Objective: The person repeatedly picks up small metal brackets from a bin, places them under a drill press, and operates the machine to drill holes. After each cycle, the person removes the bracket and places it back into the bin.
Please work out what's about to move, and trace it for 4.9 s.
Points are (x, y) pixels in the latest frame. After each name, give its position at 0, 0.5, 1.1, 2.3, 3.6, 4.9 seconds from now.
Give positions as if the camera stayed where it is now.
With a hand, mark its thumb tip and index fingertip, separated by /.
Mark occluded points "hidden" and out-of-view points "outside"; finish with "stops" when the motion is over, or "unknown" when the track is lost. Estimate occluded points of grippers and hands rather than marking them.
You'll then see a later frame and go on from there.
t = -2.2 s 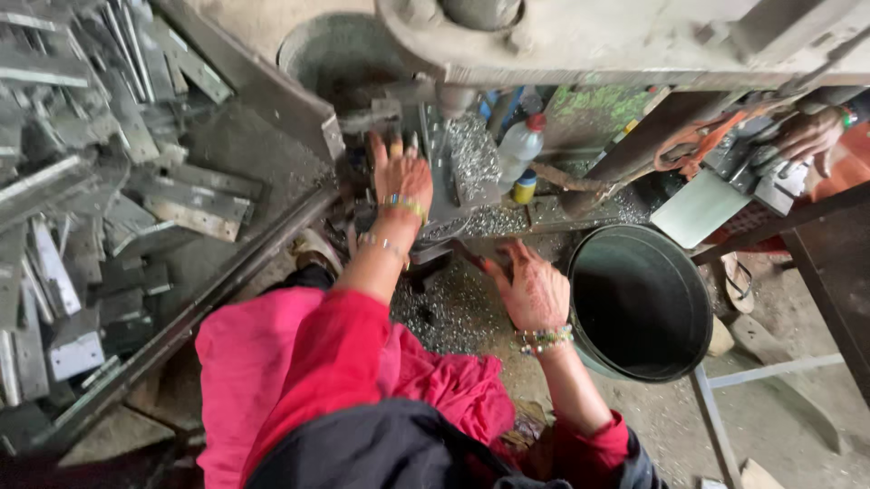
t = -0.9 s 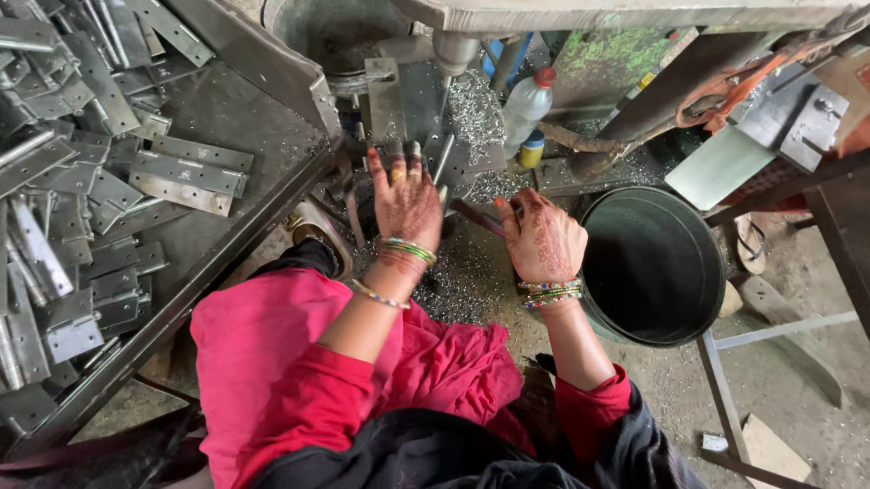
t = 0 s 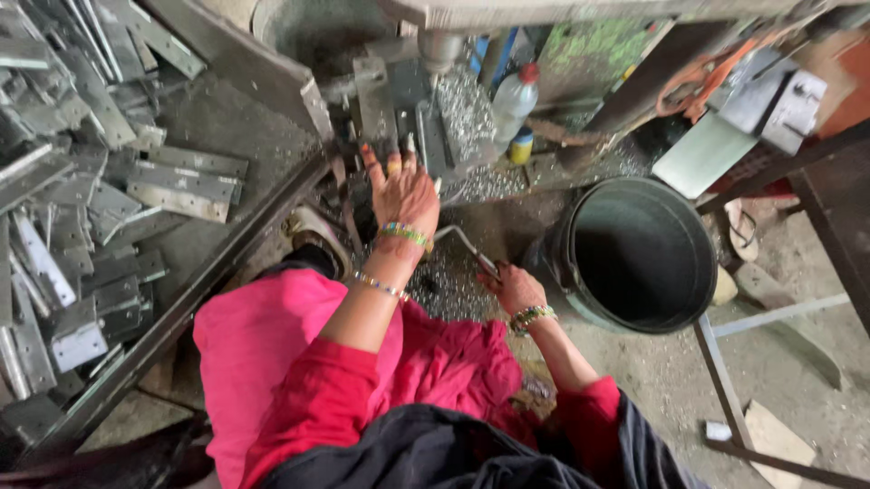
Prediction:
bent metal drill press lever: (466, 243) (470, 231) (469, 234) (469, 229) (427, 231) (452, 225)
steel hinge bracket: (419, 147) (419, 140) (414, 124) (412, 88) stops
steel hinge bracket: (181, 192) (181, 192) (181, 192) (181, 192) (136, 230) (226, 176)
left hand: (429, 180)/(413, 163) (431, 180)/(415, 169) (433, 166)/(418, 165) (418, 124)/(408, 122) (210, 199)/(146, 213) (244, 172)/(228, 159)
right hand: (480, 278)/(499, 275) (485, 263)/(509, 244) (480, 262)/(501, 252) (487, 262)/(513, 264) (470, 213)/(481, 222) (490, 208)/(504, 217)

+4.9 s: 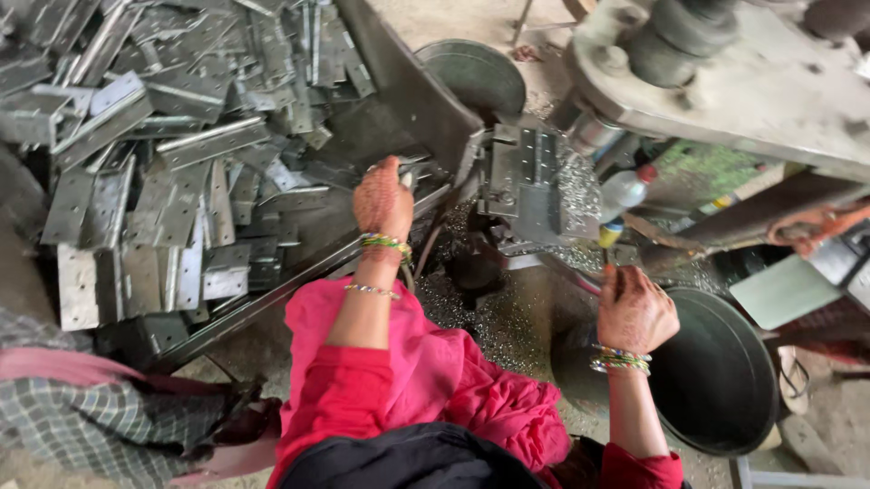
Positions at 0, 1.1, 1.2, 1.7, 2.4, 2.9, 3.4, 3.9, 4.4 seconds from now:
bent metal drill press lever: (567, 272) (555, 299) (559, 296) (548, 301) (558, 286) (557, 289) (576, 278) (609, 267) (593, 268)
steel hinge bracket: (405, 174) (558, 198) (563, 194) (556, 182) (553, 158) (550, 148) (554, 151) (590, 180) (555, 214)
left hand: (405, 175)/(397, 161) (551, 233)/(540, 217) (551, 233)/(539, 217) (547, 218)/(535, 210) (536, 184)/(525, 180) (533, 177)/(524, 173) (542, 183)/(537, 169) (564, 212)/(569, 196) (536, 246)/(529, 228)
right hand: (610, 267)/(619, 278) (561, 336)/(577, 342) (564, 332)/(580, 338) (554, 335)/(568, 342) (567, 325)/(588, 325) (562, 323)/(584, 328) (593, 298)/(610, 295) (632, 253)/(642, 263) (619, 264)/(630, 276)

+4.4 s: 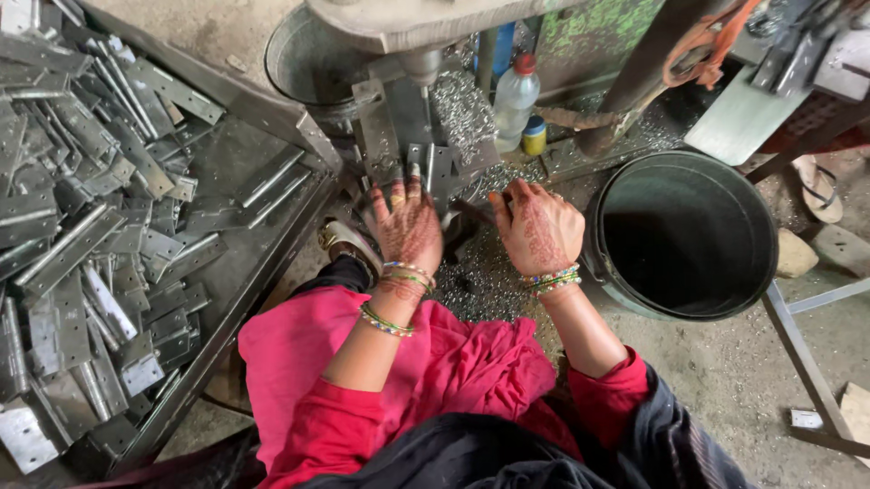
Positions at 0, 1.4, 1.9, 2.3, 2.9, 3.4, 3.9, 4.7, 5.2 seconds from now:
bent metal drill press lever: (472, 211) (485, 234) (483, 229) (487, 236) (487, 231) (481, 243) (482, 241) (443, 225) (441, 225)
steel hinge bracket: (428, 168) (418, 129) (411, 107) (415, 95) (413, 103) (406, 108) (397, 120) stops
steel hinge bracket: (270, 177) (270, 177) (270, 177) (270, 177) (270, 177) (270, 177) (270, 177) (269, 191) (263, 196)
left hand: (432, 205)/(421, 190) (426, 163)/(420, 158) (416, 135)/(407, 134) (416, 129)/(408, 125) (420, 134)/(409, 135) (411, 140)/(404, 143) (379, 160)/(372, 153) (260, 198)/(251, 185) (257, 196)/(254, 191)
right hand: (492, 197)/(513, 201) (504, 271)/(528, 252) (507, 268)/(533, 252) (502, 274)/(523, 261) (502, 265)/(521, 245) (502, 274)/(523, 263) (502, 271)/(520, 252) (472, 196)/(494, 210) (473, 201)/(493, 208)

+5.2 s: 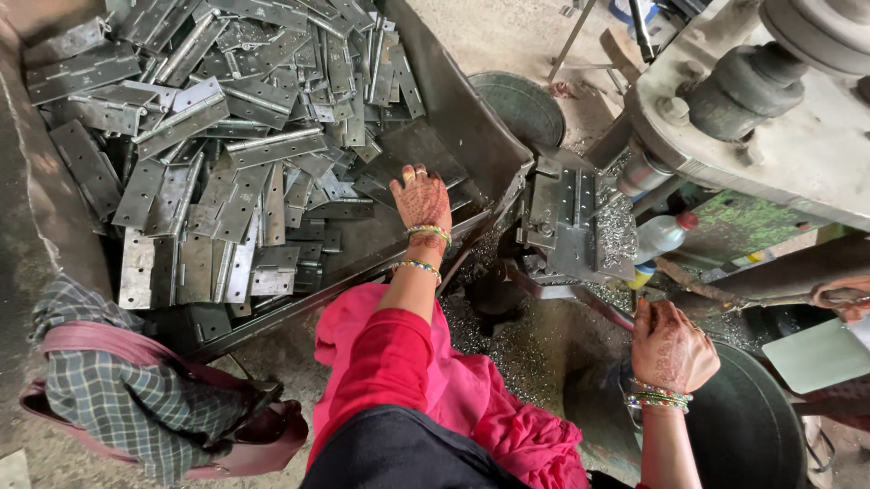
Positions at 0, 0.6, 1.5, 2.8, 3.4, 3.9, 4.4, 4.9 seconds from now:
bent metal drill press lever: (595, 303) (602, 306) (609, 308) (625, 309) hidden hidden hidden (613, 309)
steel hinge bracket: (442, 190) (442, 189) (444, 187) (459, 159) (621, 274) (625, 306) (614, 303) (566, 247)
left hand: (437, 187)/(432, 181) (434, 187)/(430, 186) (431, 186)/(427, 176) (467, 181)/(451, 162) (606, 303)/(615, 277) (616, 308)/(620, 288) (592, 296)/(605, 288) (575, 284)/(565, 251)
right hand: (644, 302)/(655, 316) (646, 303)/(657, 320) (650, 309)/(656, 320) (644, 328)/(656, 327) (624, 333)/(652, 294) (645, 339)/(665, 299) (646, 335)/(661, 297) (622, 328)/(638, 325)

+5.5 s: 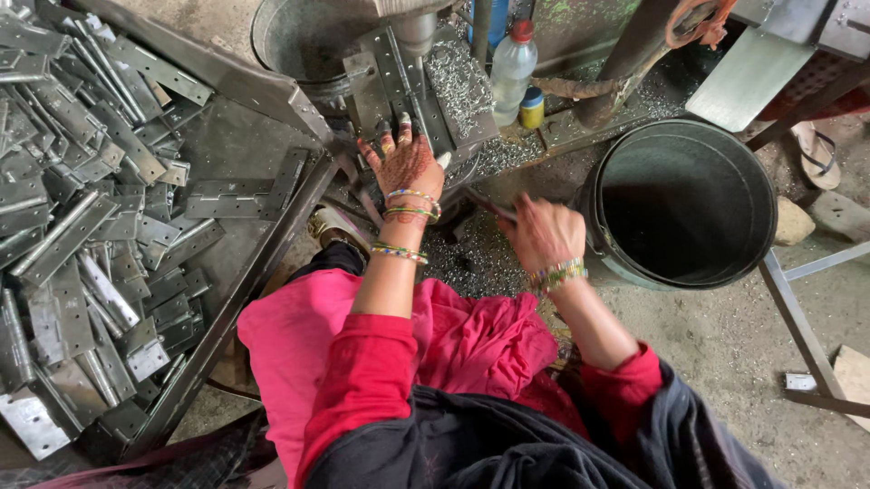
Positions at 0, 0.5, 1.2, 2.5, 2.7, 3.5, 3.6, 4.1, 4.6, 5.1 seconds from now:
bent metal drill press lever: (478, 201) (484, 204) (481, 221) (482, 214) (485, 213) (477, 192) (490, 191) (472, 181) (485, 229) (485, 223)
steel hinge bracket: (417, 120) (418, 122) (409, 111) (401, 80) (402, 64) (412, 90) (427, 83) (424, 141) (419, 134) (411, 108)
left hand: (442, 156)/(418, 141) (432, 148)/(413, 143) (420, 145)/(410, 140) (404, 107)/(395, 109) (404, 105)/(397, 107) (426, 136)/(424, 111) (452, 112)/(444, 98) (429, 175)/(417, 154) (439, 158)/(416, 141) (435, 141)/(414, 127)
right hand: (500, 226)/(523, 219) (504, 229)/(527, 222) (503, 247)/(521, 241) (505, 241)/(524, 229) (502, 253)/(525, 253) (502, 169)/(519, 171) (503, 165)/(520, 167) (491, 169)/(510, 168) (507, 261)/(525, 256) (504, 260)/(527, 254)

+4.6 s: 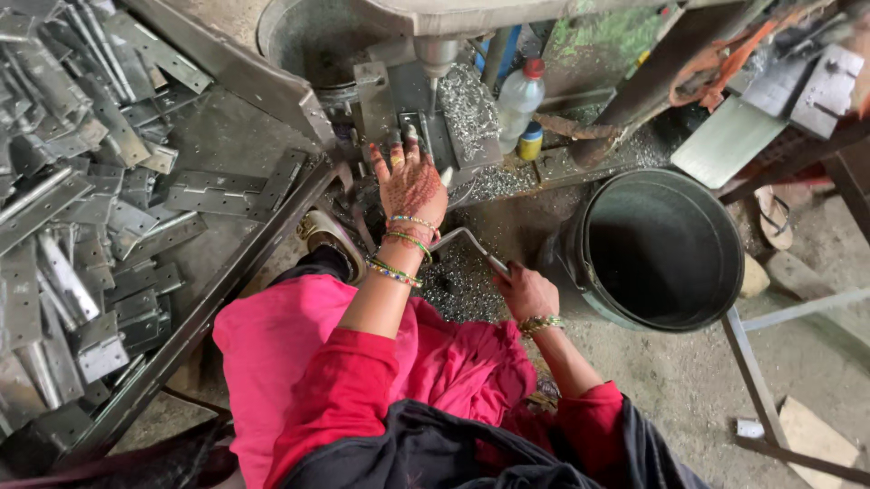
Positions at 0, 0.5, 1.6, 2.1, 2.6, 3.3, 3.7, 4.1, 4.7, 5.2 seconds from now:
bent metal drill press lever: (477, 244) (478, 238) (484, 242) (448, 208) (437, 203) (455, 215) (465, 223) (474, 229) (476, 238) (473, 240)
steel hinge bracket: (424, 141) (420, 114) (420, 76) (404, 87) (404, 87) (404, 87) (404, 87) (404, 87) hidden hidden
steel hinge bracket: (280, 181) (280, 181) (280, 181) (261, 170) (264, 165) (493, 172) (493, 216) (412, 152) (423, 129) (418, 111)
left hand: (443, 169)/(422, 148) (441, 151)/(421, 134) (424, 116)/(419, 114) (265, 186)/(252, 170) (267, 175)/(266, 167) (483, 201)/(486, 171) (467, 203)/(474, 191) (409, 166)/(391, 142) (432, 176)/(414, 153) (426, 155)/(412, 140)
right hand: (495, 279)/(512, 276) (492, 278)/(514, 275) (494, 283)/(517, 282) (475, 186)/(489, 188) (465, 179)/(485, 187) (493, 228)/(508, 178) (521, 235)/(517, 213) (486, 259)/(501, 230) (485, 277)/(506, 281) (484, 276)/(505, 275)

